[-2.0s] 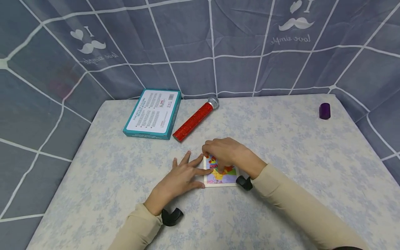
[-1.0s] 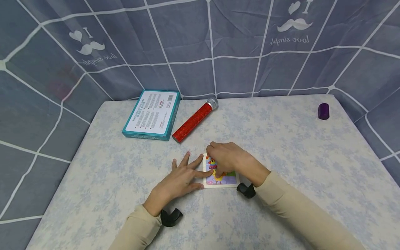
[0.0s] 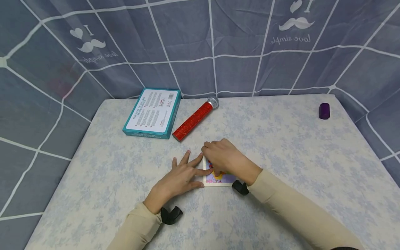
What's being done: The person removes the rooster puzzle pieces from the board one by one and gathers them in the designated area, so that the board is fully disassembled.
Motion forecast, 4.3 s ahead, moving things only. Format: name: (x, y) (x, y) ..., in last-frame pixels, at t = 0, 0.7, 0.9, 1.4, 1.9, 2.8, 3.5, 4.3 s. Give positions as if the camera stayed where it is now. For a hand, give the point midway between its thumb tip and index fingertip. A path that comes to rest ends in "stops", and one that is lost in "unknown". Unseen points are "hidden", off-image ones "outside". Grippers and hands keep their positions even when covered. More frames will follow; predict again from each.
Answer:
puzzle piece with sun and rooster head: (210, 160) (210, 160) (211, 159) (211, 159) (213, 158) (246, 156) stops
right hand: (210, 167) (209, 166) (208, 162) (208, 156) (211, 155) (243, 152) stops

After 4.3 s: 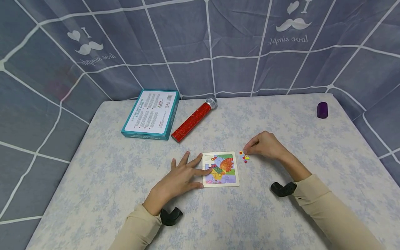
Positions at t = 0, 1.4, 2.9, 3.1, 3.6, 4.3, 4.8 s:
puzzle piece with blue sky: (219, 158) (219, 159) (234, 158) (245, 157) (257, 158) stops
right hand: (244, 152) (213, 161) (230, 152) (241, 151) (253, 152) stops

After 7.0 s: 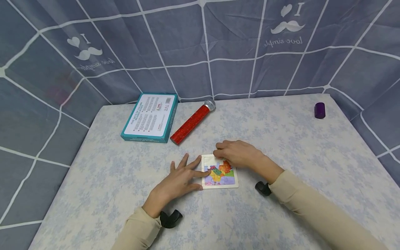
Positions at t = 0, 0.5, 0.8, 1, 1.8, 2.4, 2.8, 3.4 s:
puzzle piece with orange tail feathers: hidden (227, 161) (227, 160) (228, 160) (262, 157) (271, 158) stops
right hand: (219, 158) (223, 158) (224, 157) (225, 156) (258, 152) (267, 153) stops

